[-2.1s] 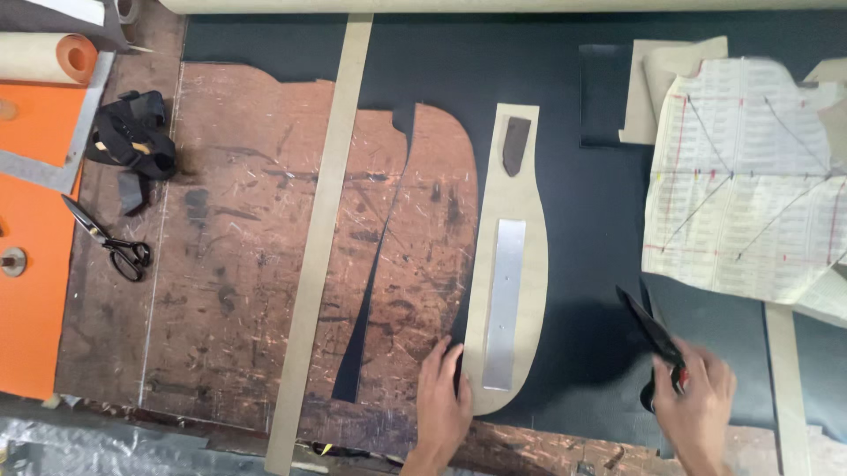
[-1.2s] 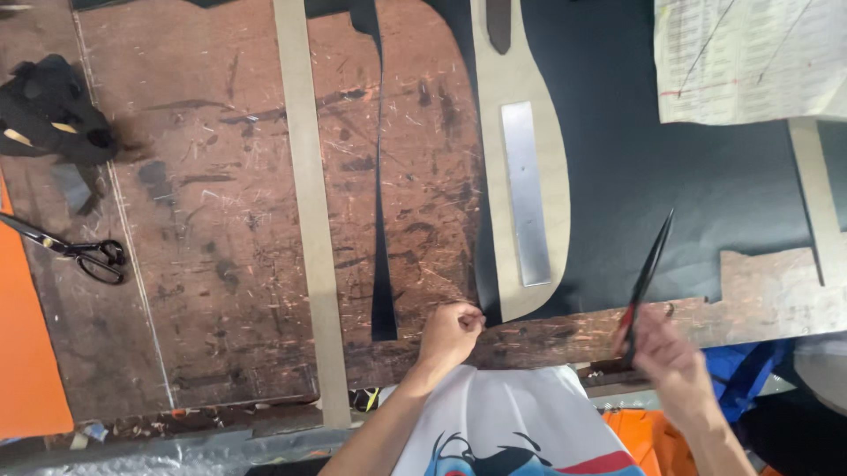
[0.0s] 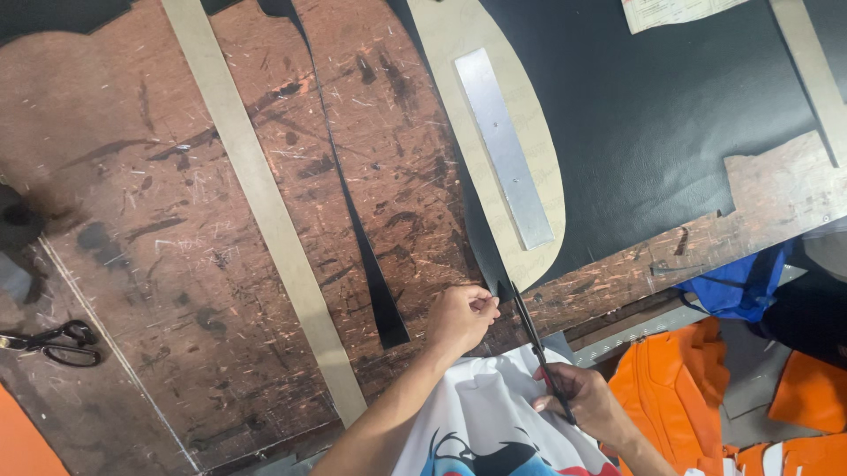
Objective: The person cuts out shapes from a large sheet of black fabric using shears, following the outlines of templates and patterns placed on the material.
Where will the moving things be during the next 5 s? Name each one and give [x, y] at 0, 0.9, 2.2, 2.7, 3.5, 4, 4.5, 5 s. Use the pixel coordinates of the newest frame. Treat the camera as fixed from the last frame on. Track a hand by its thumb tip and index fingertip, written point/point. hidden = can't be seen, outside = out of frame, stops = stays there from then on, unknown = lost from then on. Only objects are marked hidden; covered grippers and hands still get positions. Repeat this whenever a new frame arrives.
shears with red and black handles: [537, 349] [532, 340] [520, 286] [510, 263] [497, 229] [485, 202] [475, 180] [462, 151]
right hand: [535, 404]/[537, 382] [524, 391]/[531, 372] [511, 343]/[515, 326] [503, 315]/[508, 302] [489, 276]/[496, 266] [479, 252]/[485, 241] [465, 228]/[474, 218] [452, 199]/[462, 192]

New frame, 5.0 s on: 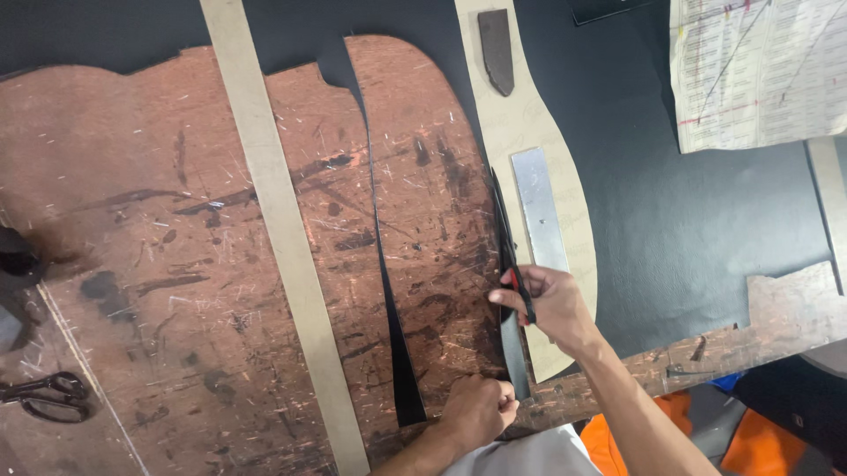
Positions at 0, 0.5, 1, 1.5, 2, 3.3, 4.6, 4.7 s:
shears with red and black handles: [510, 247] [508, 214] [499, 183] [493, 154] [492, 142] [483, 90] [512, 423] [499, 421]
long black fabric offcut strip: [504, 271] [509, 279] [506, 269] [505, 260] [508, 258] [514, 257] [397, 208] [397, 208]
left hand: [514, 406]/[512, 405] [513, 408]/[505, 414] [512, 409]/[504, 415] [514, 412]/[507, 415] [517, 413]/[509, 418] [526, 413]/[514, 419] [544, 342]/[586, 323] [537, 343]/[583, 324]
right hand: [494, 296]/[501, 286] [490, 262]/[499, 255] [480, 230]/[490, 228] [474, 199]/[484, 200] [475, 185]/[484, 188] [465, 130]/[474, 136] [484, 465]/[488, 453] [466, 452]/[469, 440]

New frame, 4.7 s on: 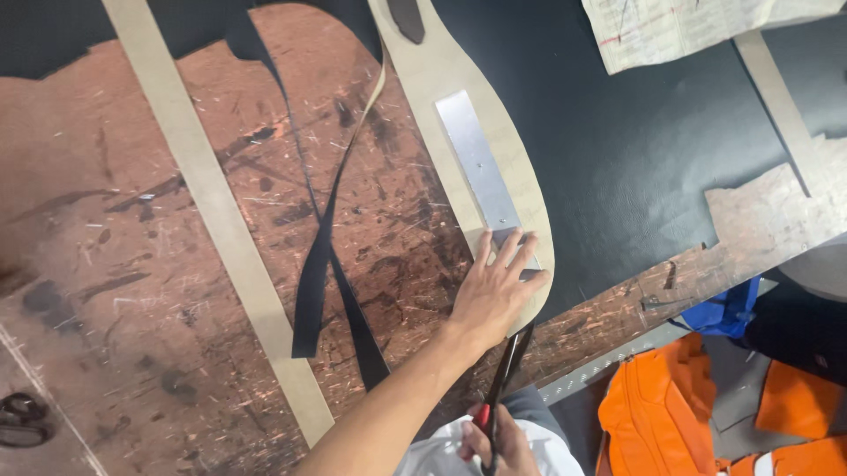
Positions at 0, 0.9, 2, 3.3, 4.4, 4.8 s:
shears with red and black handles: [496, 390] [460, 372] [463, 369] [469, 369] [486, 371] [499, 373]
right hand: [468, 426]/[472, 415] [426, 390]/[430, 384] [425, 384]/[426, 383] [431, 382]/[436, 387] [452, 385]/[458, 392] [466, 392]/[474, 400]

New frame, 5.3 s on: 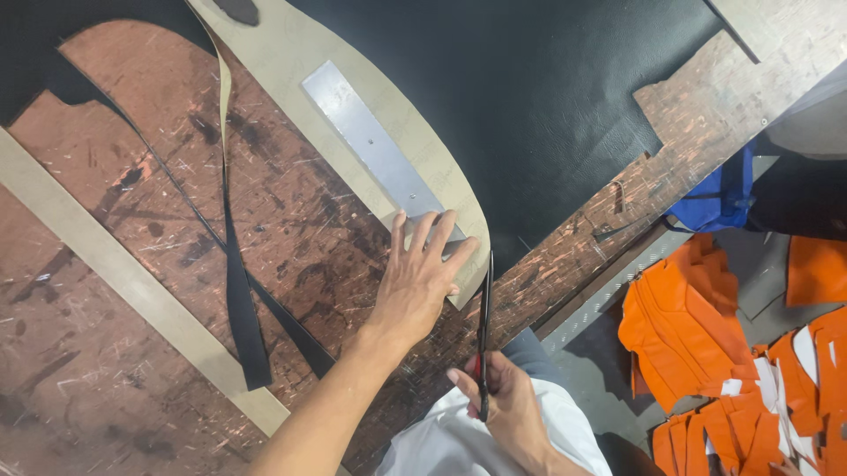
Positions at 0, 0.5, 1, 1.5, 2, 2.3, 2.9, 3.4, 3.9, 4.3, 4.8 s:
shears with red and black handles: [483, 337] [501, 318] [503, 318] [511, 304] [517, 287] [518, 271] [517, 237] [512, 218] [501, 204] [488, 190] [471, 167]
left hand: [452, 284]/[473, 239] [454, 285]/[471, 238] [471, 280]/[468, 236] [468, 288]/[462, 223] [471, 289]/[457, 226] [471, 287]/[459, 226] [461, 276]/[461, 223] [464, 262]/[458, 212] [412, 156]/[349, 84] [413, 159]/[349, 95] [409, 157]/[341, 92]
right hand: [452, 375]/[466, 376] [474, 360]/[493, 358] [479, 364]/[497, 358] [490, 351]/[511, 343] [501, 336]/[519, 325] [504, 320]/[519, 306] [509, 288]/[525, 273] [506, 269]/[520, 253] [504, 258]/[516, 241] [487, 238]/[499, 223] [474, 217]/[487, 206]

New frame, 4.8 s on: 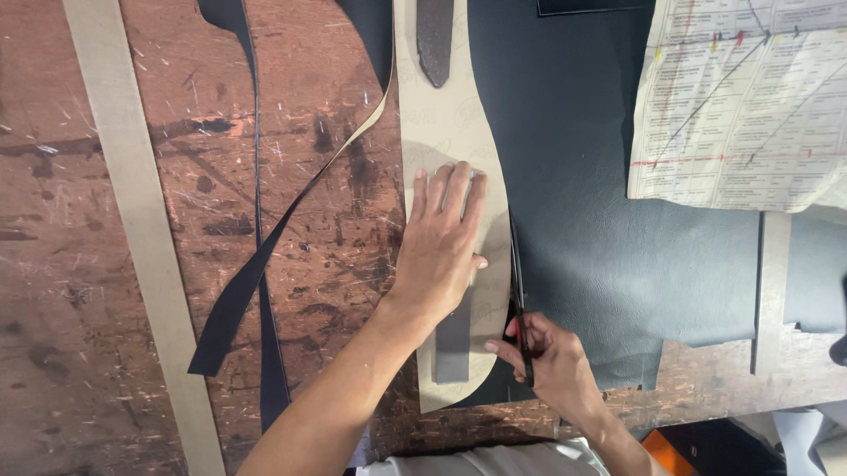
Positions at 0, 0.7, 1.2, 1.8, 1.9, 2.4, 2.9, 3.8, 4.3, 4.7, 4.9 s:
shears with red and black handles: [519, 301] [522, 259] [522, 234] [522, 219] [526, 224] [528, 211] [521, 187] [493, 128] [481, 104] [472, 77] [470, 75]
left hand: [484, 264]/[479, 175] [483, 259]/[474, 166] [489, 224]/[468, 146] [469, 12]/outside [466, 7]/outside [460, 6]/outside [450, 7]/outside outside outside outside outside
right hand: [492, 347]/[506, 341] [497, 310]/[517, 302] [501, 285]/[520, 280] [505, 273]/[523, 271] [506, 271]/[522, 268] [509, 262]/[524, 259] [499, 241]/[518, 237] [467, 186]/[481, 189] [447, 158]/[460, 164] [439, 125]/[452, 135] [438, 120]/[451, 131]

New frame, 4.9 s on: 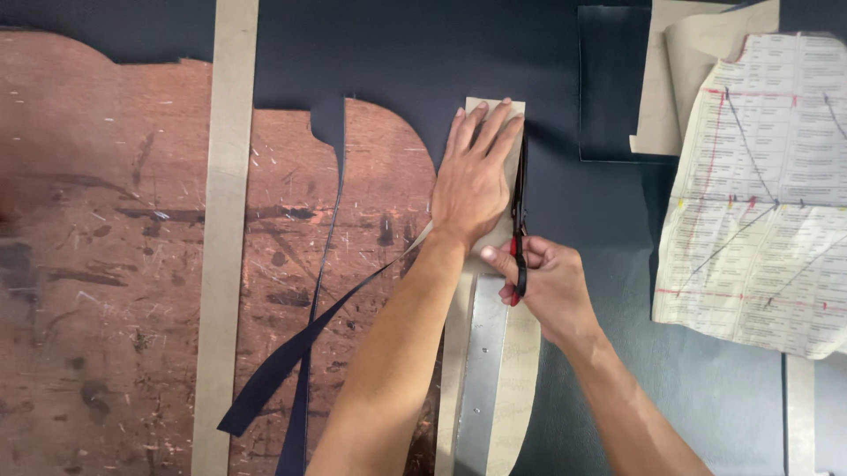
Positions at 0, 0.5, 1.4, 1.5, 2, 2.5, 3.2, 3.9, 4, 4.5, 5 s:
shears with red and black handles: [519, 218] [522, 196] [567, 161] [606, 124] [640, 102] [648, 45] [600, 43] [585, 43] [589, 23] [689, 285] [733, 350]
left hand: [496, 156]/[520, 115] [494, 152]/[520, 105] [522, 125]/[519, 91] [525, 117]/[521, 85] [533, 92]/[531, 53] [535, 90]/[531, 56] [532, 91]/[526, 58] [532, 94]/[524, 64] [531, 93]/[526, 64] [538, 121]/[546, 85] [442, 262]/[460, 226]
right hand: [489, 249]/[497, 257] [489, 230]/[498, 238] [562, 200]/[556, 217] [610, 167]/[606, 183] [668, 152]/[658, 159] [713, 95]/[697, 80] [653, 99]/[644, 79] [636, 93]/[636, 73] [635, 83]/[619, 61] [664, 346]/[712, 293] [587, 359]/[629, 339]

